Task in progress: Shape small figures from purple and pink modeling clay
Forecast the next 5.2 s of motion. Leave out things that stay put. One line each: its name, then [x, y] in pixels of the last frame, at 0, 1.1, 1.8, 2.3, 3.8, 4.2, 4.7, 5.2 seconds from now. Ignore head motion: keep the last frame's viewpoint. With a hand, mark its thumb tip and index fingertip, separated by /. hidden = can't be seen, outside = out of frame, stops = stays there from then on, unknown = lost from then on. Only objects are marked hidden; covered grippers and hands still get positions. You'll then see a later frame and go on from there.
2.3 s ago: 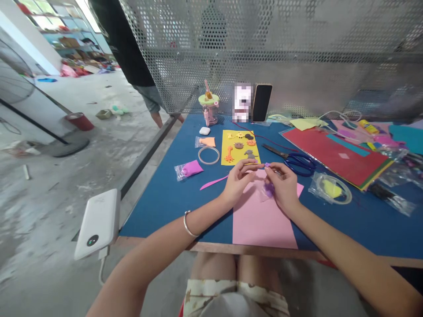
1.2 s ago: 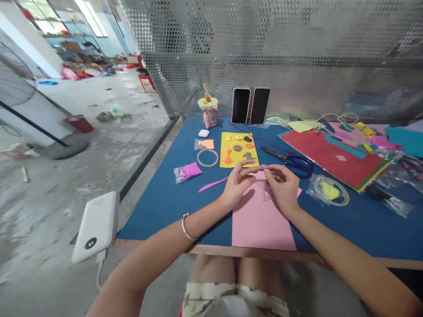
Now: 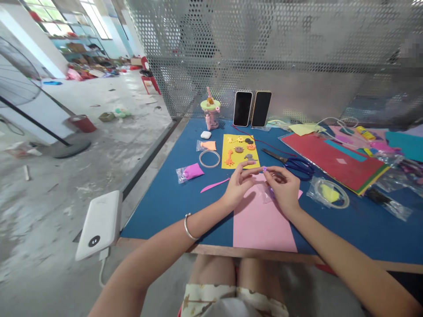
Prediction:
left hand: [259, 182]/[255, 164] [257, 182]/[256, 166] [259, 186]/[265, 171] [259, 186]/[265, 171] [250, 185]/[257, 176] [251, 184]/[261, 174] [260, 192]/[263, 192] [266, 191]/[265, 194]

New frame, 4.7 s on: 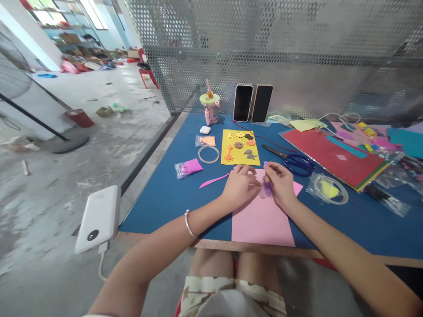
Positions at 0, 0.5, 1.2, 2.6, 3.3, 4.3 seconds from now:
left hand: [259, 187]/[262, 187] [265, 187]/[264, 189] [268, 200]/[268, 203] [273, 198]/[270, 198] [259, 184]/[265, 184] [253, 175]/[263, 166]

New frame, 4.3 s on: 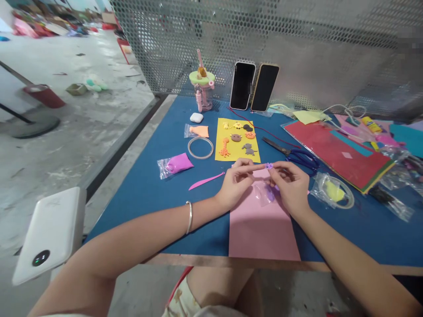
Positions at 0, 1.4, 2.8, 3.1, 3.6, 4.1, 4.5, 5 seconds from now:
small purple clay piece: [269, 166] [269, 166] [271, 164] [272, 163] [274, 161] [253, 184] [255, 178] [266, 169]
clear bag of purple clay: [266, 194] [266, 194] [266, 194] [266, 194] [266, 194] [255, 173] [259, 182] [270, 192]
left hand: [255, 178]/[268, 168] [255, 180]/[269, 169] [261, 191]/[263, 194] [258, 191]/[265, 197] [248, 144]/[254, 148] [237, 111]/[243, 97] [253, 134]/[254, 136] [241, 195]/[250, 192]
right hand: [270, 170]/[271, 167] [268, 171]/[269, 168] [271, 168]/[272, 165] [271, 167]/[272, 165] [274, 165]/[274, 163] [254, 185]/[254, 185] [257, 181]/[255, 181] [266, 172]/[265, 171]

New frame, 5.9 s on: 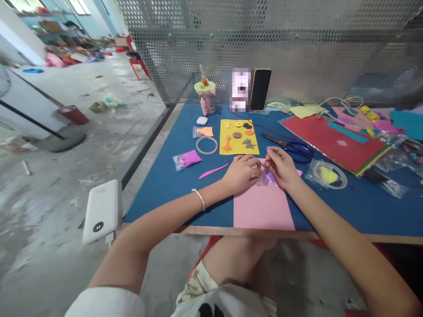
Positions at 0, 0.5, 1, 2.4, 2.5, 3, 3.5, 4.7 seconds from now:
small purple clay piece: [268, 149] [269, 148] [269, 149] [263, 156] [263, 156] [266, 154] [264, 153] [269, 150]
left hand: [259, 178]/[259, 179] [262, 181]/[262, 181] [263, 177]/[263, 180] [254, 163]/[259, 156] [254, 162]/[259, 157] [247, 169]/[255, 172] [262, 179]/[264, 180] [263, 176]/[264, 179]
right hand: [267, 151]/[269, 150] [267, 150]/[269, 150] [267, 151]/[270, 151] [261, 158]/[263, 158] [262, 158]/[264, 157] [264, 156]/[266, 156] [262, 156]/[264, 154] [267, 153]/[270, 152]

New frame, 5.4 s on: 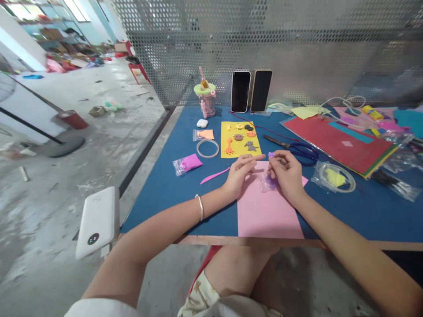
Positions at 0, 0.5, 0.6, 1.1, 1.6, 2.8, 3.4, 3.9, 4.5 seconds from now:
left hand: [257, 162]/[263, 156] [260, 160]/[260, 163] [260, 160]/[260, 163] [255, 158]/[261, 157] [259, 163]/[265, 158] [259, 165]/[264, 155] [260, 167]/[265, 157] [257, 168]/[264, 163] [267, 184]/[274, 187]

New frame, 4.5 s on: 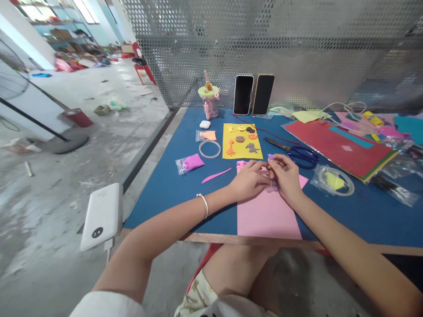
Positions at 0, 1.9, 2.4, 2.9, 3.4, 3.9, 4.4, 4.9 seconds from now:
small purple clay piece: [270, 157] [273, 155] [269, 153] [269, 155] [267, 156] [267, 157] [271, 157] [287, 150]
right hand: [269, 161]/[270, 159] [272, 158]/[273, 157] [271, 157]/[270, 156] [269, 158]/[267, 159] [268, 156]/[265, 160] [266, 158]/[265, 161] [269, 156]/[268, 159] [284, 150]/[284, 154]

